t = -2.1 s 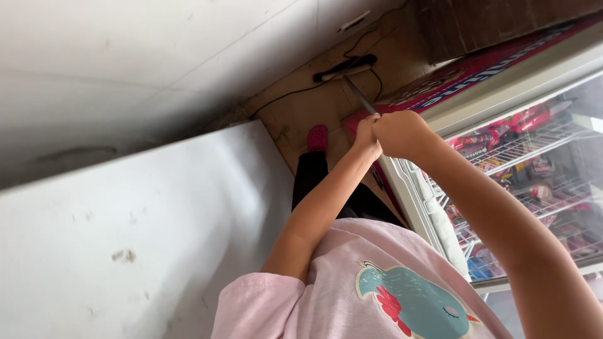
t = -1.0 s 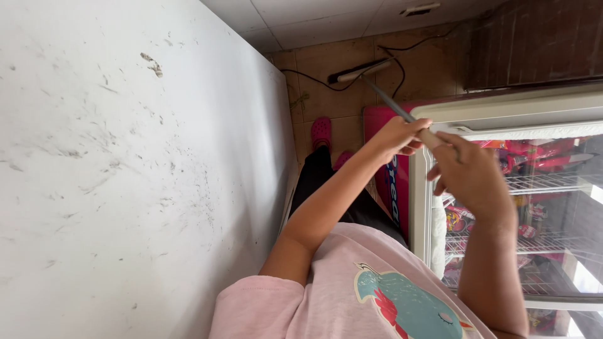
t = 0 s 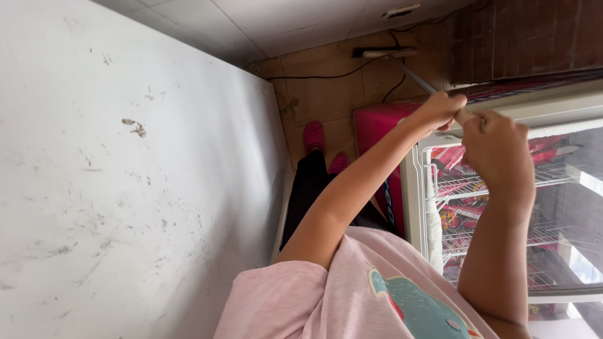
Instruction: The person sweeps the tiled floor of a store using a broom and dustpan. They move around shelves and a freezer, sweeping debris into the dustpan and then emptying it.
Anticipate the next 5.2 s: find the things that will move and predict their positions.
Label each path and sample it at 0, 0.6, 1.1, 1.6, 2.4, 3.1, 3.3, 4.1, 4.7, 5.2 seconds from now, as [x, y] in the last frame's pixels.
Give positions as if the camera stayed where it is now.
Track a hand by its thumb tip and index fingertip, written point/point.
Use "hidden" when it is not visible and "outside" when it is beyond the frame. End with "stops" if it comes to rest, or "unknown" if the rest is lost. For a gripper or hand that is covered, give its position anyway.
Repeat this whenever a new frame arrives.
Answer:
long-handled broom: [421, 83] [391, 90] [372, 88] [337, 139] [336, 156] [328, 203] [329, 223] [327, 196] [328, 207] [336, 222]
left hand: [463, 100]/[452, 115] [418, 106]/[417, 111] [395, 110]/[398, 113] [351, 148]/[359, 146] [364, 163]/[364, 170] [352, 214]/[355, 217] [356, 229]/[360, 232] [350, 207]/[353, 214] [350, 215]/[358, 220] [363, 233]/[374, 241]
right hand: [473, 116]/[466, 120] [410, 124]/[419, 118] [392, 133]/[399, 123] [366, 183]/[361, 174] [365, 205]/[369, 188] [363, 262]/[355, 247] [368, 276]/[365, 269] [353, 258]/[352, 239] [365, 262]/[359, 250] [372, 290]/[367, 273]

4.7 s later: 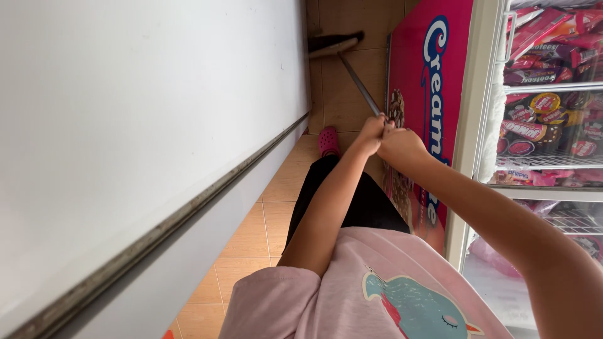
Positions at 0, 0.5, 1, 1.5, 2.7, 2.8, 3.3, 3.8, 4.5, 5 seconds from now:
long-handled broom: [360, 87] [373, 89] [365, 53] [372, 58] [372, 48] [363, 64] [364, 97] [357, 68] [371, 140] [380, 66]
left hand: [381, 112]/[390, 119] [398, 123]/[409, 133] [382, 89]/[388, 95] [393, 83]/[400, 95] [387, 87]/[392, 98] [380, 95]/[385, 106] [387, 116]/[394, 126] [373, 87]/[383, 95] [402, 158]/[413, 168] [393, 93]/[398, 98]
right hand: [400, 144]/[395, 130] [411, 160]/[408, 139] [393, 128]/[390, 103] [403, 123]/[403, 96] [396, 127]/[394, 100] [391, 131]/[388, 105] [403, 149]/[398, 126] [383, 124]/[382, 101] [419, 195]/[414, 176] [399, 134]/[400, 120]

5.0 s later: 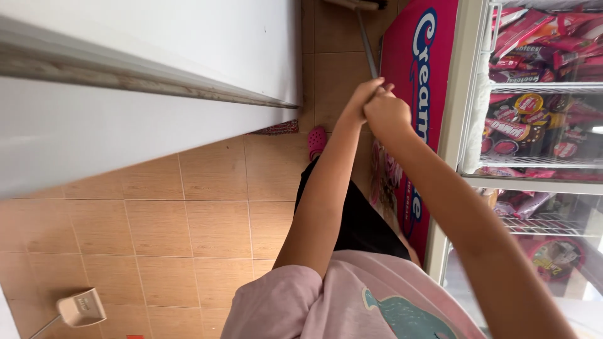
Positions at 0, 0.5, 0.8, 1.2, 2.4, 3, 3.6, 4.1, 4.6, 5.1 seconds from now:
long-handled broom: [368, 50] [356, 121] [376, 128] [367, 28] [366, 69] [364, 109] [339, 111] [350, 114] [330, 120] [316, 164]
left hand: [381, 81]/[386, 87] [381, 140]/[385, 149] [415, 133]/[411, 146] [381, 87]/[387, 81] [347, 135]/[354, 134] [346, 149]/[353, 148] [318, 154]/[323, 153] [336, 136]/[340, 133] [325, 149]/[319, 152] [302, 209]/[298, 210]
right hand: [384, 119]/[386, 105] [392, 174]/[389, 171] [436, 154]/[424, 143] [392, 76]/[398, 63] [380, 113]/[380, 107] [389, 156]/[387, 142] [356, 151]/[357, 140] [359, 166]/[368, 157] [320, 167]/[323, 162] [297, 230]/[300, 223]

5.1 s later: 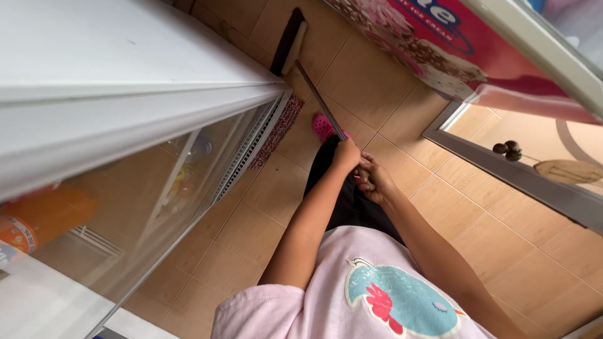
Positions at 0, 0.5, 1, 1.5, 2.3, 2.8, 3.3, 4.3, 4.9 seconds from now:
long-handled broom: [321, 103] [380, 168] [374, 184] [359, 161] [387, 288] outside [390, 281] [409, 317] [457, 255]
left hand: [356, 147]/[355, 151] [400, 207]/[396, 210] [377, 216]/[368, 217] [349, 198]/[346, 195] [342, 296]/[337, 287] [317, 329]/[309, 329] [378, 249]/[369, 252] [381, 304]/[375, 309] [420, 246]/[413, 248]
right hand: [362, 163]/[359, 156] [405, 233]/[402, 231] [370, 237]/[367, 236] [359, 223]/[362, 219] [335, 318]/[339, 310] outside/[325, 338] [386, 269]/[388, 263] [397, 319]/[395, 319] [433, 273]/[430, 271]

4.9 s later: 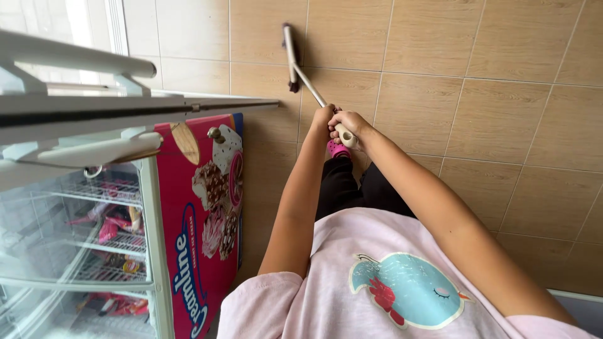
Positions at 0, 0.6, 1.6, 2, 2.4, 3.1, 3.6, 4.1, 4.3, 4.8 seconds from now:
long-handled broom: [313, 90] [512, 77] outside outside outside outside outside outside outside outside
left hand: [335, 109]/[341, 114] [512, 111]/[513, 125] outside outside outside outside outside outside outside outside
right hand: [332, 125]/[334, 127] [508, 121]/[509, 120] outside outside outside outside outside outside outside outside

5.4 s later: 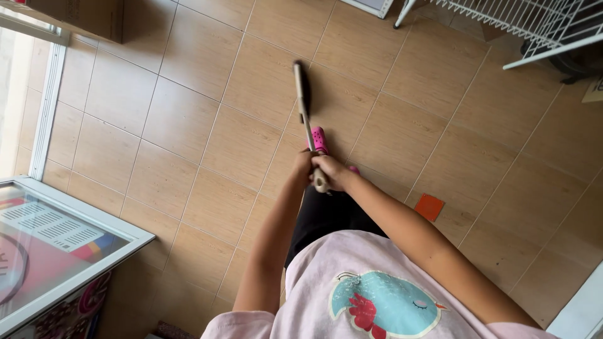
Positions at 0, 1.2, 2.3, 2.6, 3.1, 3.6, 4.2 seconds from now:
long-handled broom: [308, 133] [213, 50] outside outside [65, 20] outside outside
left hand: [318, 154]/[324, 154] [228, 77]/[231, 74] [251, 18]/[256, 21] outside/[181, 1] [95, 40]/[106, 40] outside outside
right hand: [313, 163]/[309, 165] [212, 82]/[214, 86] [214, 3]/[211, 3] [144, 3]/[148, 7] [71, 39]/[78, 45] outside outside

